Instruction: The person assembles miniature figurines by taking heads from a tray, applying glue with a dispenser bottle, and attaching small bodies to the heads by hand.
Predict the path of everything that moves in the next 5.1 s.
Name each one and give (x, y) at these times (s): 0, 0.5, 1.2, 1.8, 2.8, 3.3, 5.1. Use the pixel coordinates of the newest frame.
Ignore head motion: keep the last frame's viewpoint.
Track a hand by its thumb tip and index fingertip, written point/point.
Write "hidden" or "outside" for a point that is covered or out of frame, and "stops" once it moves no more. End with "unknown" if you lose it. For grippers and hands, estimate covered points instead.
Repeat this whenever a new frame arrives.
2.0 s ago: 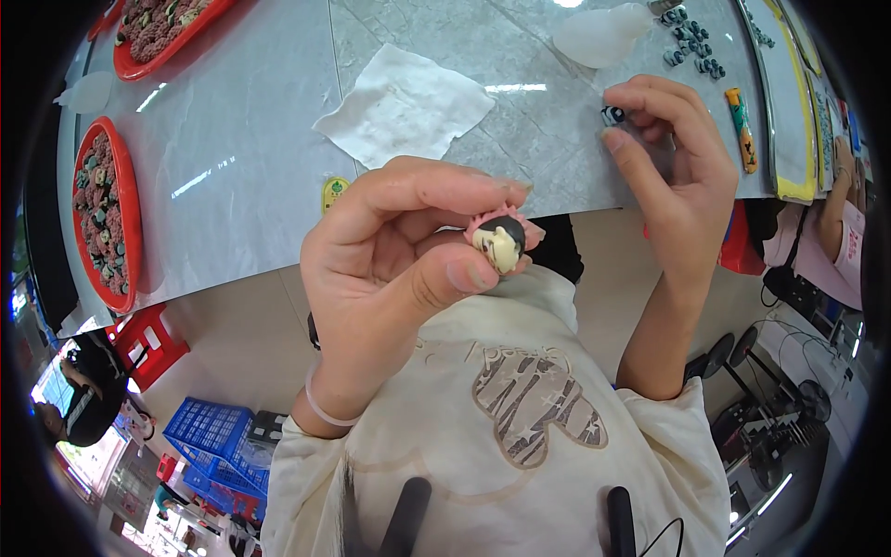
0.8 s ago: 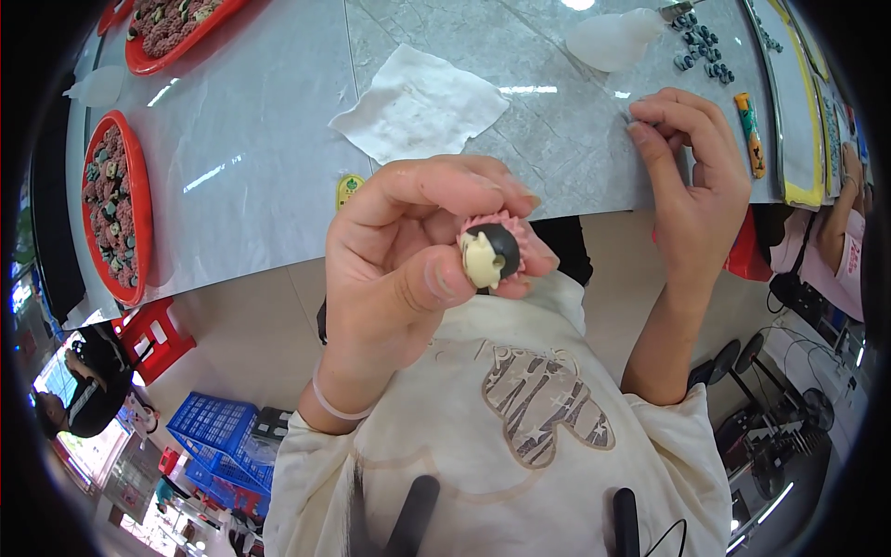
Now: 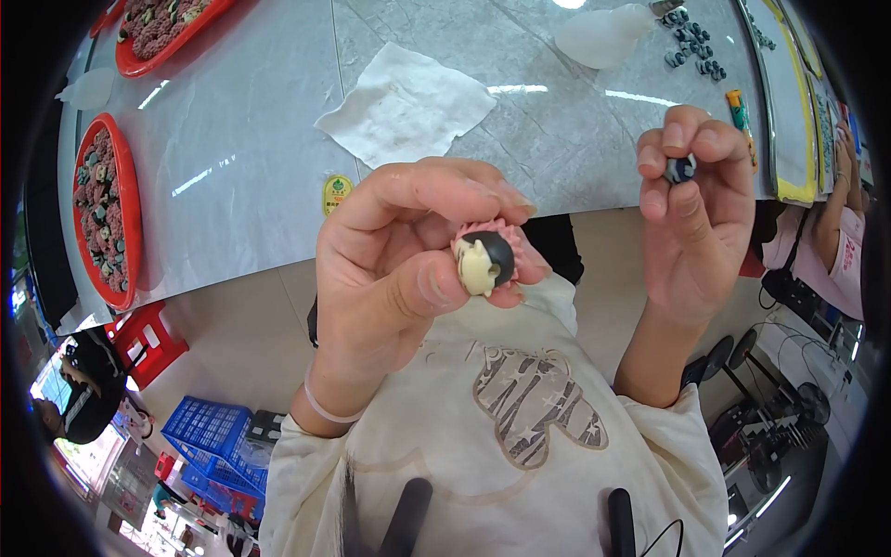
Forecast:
pink-haired figurine head: (486, 258) (484, 261) (513, 272) (530, 273) (486, 230) hidden hidden
small blue figurine body: (679, 170) (664, 179) (588, 289) (564, 281) (464, 277) hidden hidden
needle-tip glue bottle: (606, 36) (606, 36) (606, 36) (606, 36) (606, 36) (606, 36) (755, 210)
left hand: (442, 297)/(476, 183) (443, 302)/(476, 183) (499, 361)/(496, 221) (527, 339)/(487, 256) (466, 315)/(463, 141) (100, 229)/(89, 210) (515, 214)/(509, 146)
right hand: (701, 203)/(704, 152) (698, 204)/(669, 147) (585, 334)/(625, 244) (556, 292)/(602, 267) (686, 240)/(672, 187) (661, 197)/(642, 175) (792, 303)/(775, 141)

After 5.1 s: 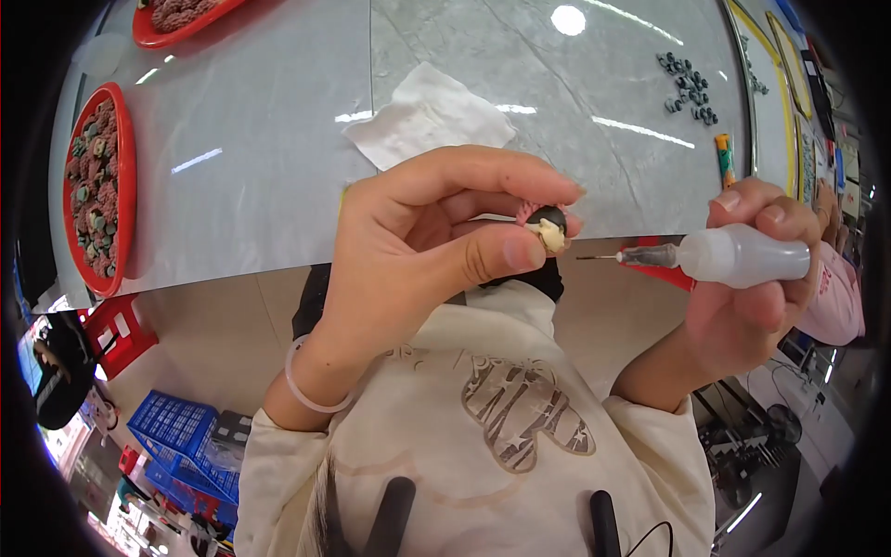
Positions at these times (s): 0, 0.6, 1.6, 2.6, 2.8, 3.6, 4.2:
pink-haired figurine head: (544, 227) (567, 255) (537, 261) (460, 301) (477, 294) (392, 315) (467, 282)
needle-tip glue bottle: (738, 256) (738, 284) (716, 173) (623, 106) stops
white wiping cloth: (430, 118) (430, 118) (430, 118) (430, 151) (454, 310) (541, 188) (467, 113)
left hand: (552, 246)/(545, 184) (574, 274)/(558, 197) (544, 306)/(517, 190) (458, 335)/(440, 242) (473, 328)/(457, 224) (403, 381)/(349, 247) (473, 317)/(436, 215)
right hand: (763, 330)/(762, 200) (775, 363)/(771, 236) (738, 215)/(754, 164) (538, 149)/(527, 133) (608, 243)/(612, 217) (594, 208)/(587, 169) (645, 183)/(654, 151)

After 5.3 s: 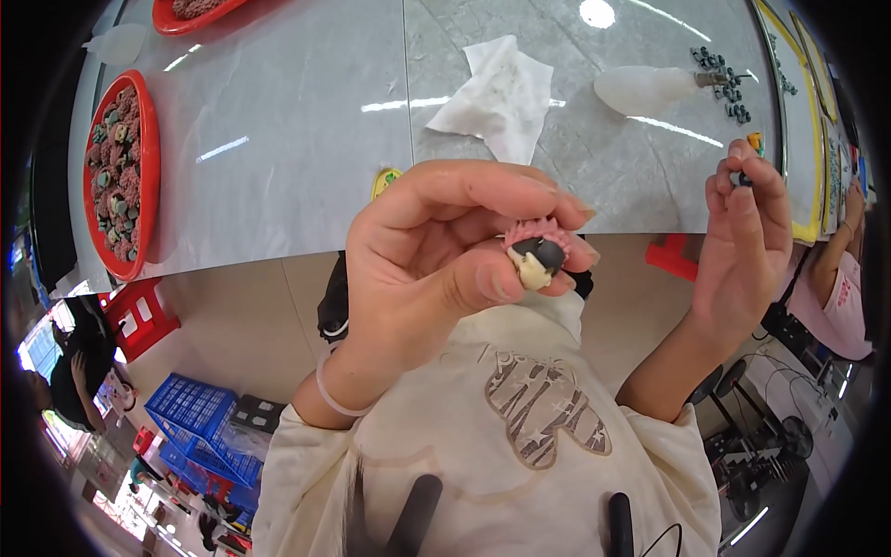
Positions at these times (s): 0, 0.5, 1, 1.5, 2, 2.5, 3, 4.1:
pink-haired figurine head: (536, 252) (543, 288) (532, 296) (517, 274) (449, 231) (468, 258) hidden (423, 206)
small blue figurine body: (739, 178) (635, 302) (576, 310) (546, 284) (455, 271) (472, 293) hidden (424, 240)
white wiping cloth: (497, 97) (497, 97) (497, 97) (497, 97) (497, 97) (507, 115) (485, 228) (511, 200)
left hand: (517, 282)/(513, 168) (528, 325)/(520, 211) (522, 322)/(507, 258) (518, 344)/(487, 248) (513, 364)/(436, 153) (523, 365)/(447, 176) (532, 360)/(472, 193) (489, 317)/(395, 110)
right hand: (741, 192)/(747, 157) (635, 354)/(658, 276) (545, 352)/(600, 314) (527, 302)/(574, 286) (556, 209)/(556, 175) (558, 162)/(535, 153) (521, 302)/(501, 268) (559, 281)/(516, 228)

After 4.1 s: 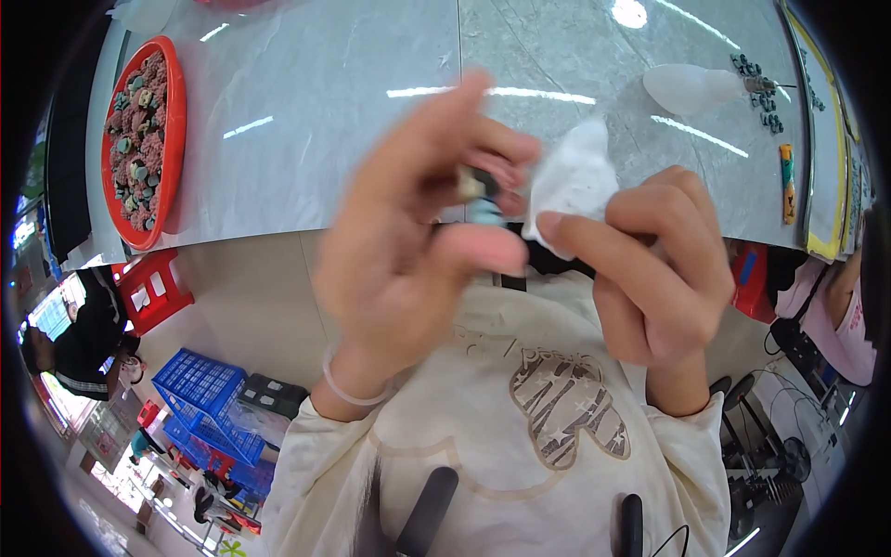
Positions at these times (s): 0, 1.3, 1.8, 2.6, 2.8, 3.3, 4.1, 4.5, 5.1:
pink-haired figurine head: (486, 177) (504, 180) (527, 176) hidden hidden hidden hidden hidden hidden
small blue figurine body: (484, 213) hidden (531, 221) hidden hidden hidden hidden hidden hidden
pink-haired figurine head: hidden hidden hidden hidden hidden hidden hidden (605, 147) (664, 266)
needle-tip glue bottle: (692, 89) (692, 89) (692, 89) (692, 89) (692, 89) (692, 89) (692, 89) (766, 118) (829, 277)
white wiping cloth: (572, 181) (551, 157) (650, 130) (605, 122) (601, 117) (593, 121) (579, 101) stops
left hand: (550, 302)/(455, 77) (563, 259)/(498, 93) (587, 351)/(536, 69) (148, 126)/(139, 109) (115, 136)/(105, 132) (153, 116)/(136, 106) outside (617, 182)/(597, 118) (679, 317)/(666, 243)
right hand: (605, 273)/(571, 212) (603, 240)/(556, 190) (678, 173)/(664, 141) (637, 182)/(636, 156) (635, 177)/(636, 151) (624, 177)/(627, 157) (753, 158)/(759, 120) (731, 137)/(746, 83) (836, 339)/(826, 219)

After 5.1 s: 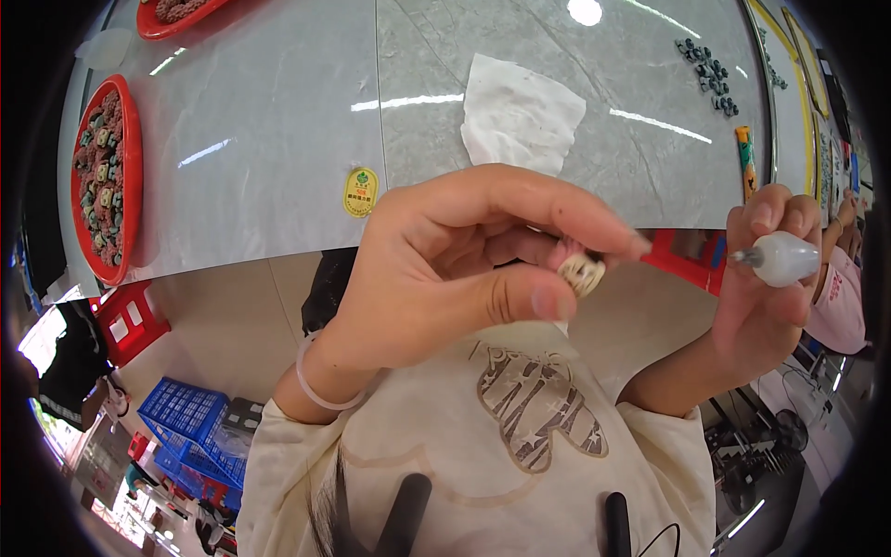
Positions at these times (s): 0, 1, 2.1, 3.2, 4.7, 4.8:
pink-haired figurine head: (578, 267) (550, 235) (509, 126) (560, 273) (555, 280) (555, 280)
small blue figurine body: hidden hidden hidden (624, 273) (594, 286) (593, 285)
needle-tip glue bottle: (782, 259) (741, 282) (613, 73) (630, 67) stops
left hand: (594, 319)/(583, 243) (558, 305)/(540, 185) (523, 145)/(510, 96) (560, 350)/(541, 211) (550, 344)/(532, 241) (551, 347)/(532, 239)
right hand: (802, 321)/(783, 196) (793, 378)/(784, 191) (637, 104)/(665, 50) (620, 307)/(668, 249) (572, 344)/(624, 279) (578, 342)/(623, 275)

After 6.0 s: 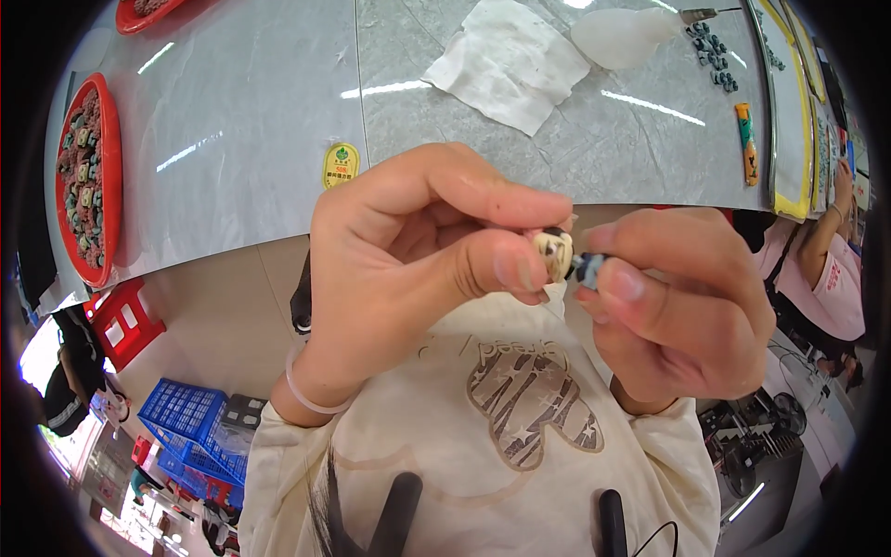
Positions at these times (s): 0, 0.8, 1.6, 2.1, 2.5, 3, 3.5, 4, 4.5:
pink-haired figurine head: (551, 253) (554, 254) (559, 277) (130, 134) hidden hidden hidden hidden hidden
small blue figurine body: (590, 270) (590, 264) (546, 314) (123, 166) hidden hidden hidden hidden hidden
pink-haired figurine head: hidden hidden hidden hidden hidden hidden (373, 91) (505, 192) (549, 243)
needle-tip glue bottle: (625, 36) (625, 36) (625, 36) (625, 36) (625, 36) (625, 36) (652, 26) (805, 211) (780, 257)
left hand: (544, 267)/(537, 203) (552, 308)/(531, 209) (568, 420)/(576, 241) (128, 166)/(122, 96) unknown
right hand: (588, 282)/(635, 266) (577, 294)/(625, 247) (556, 375)/(635, 264) (602, 250)/(631, 202) (629, 199)/(633, 194) (643, 212)/(653, 216) (619, 67)/(631, 27) (787, 325)/(791, 179) (798, 337)/(770, 185)

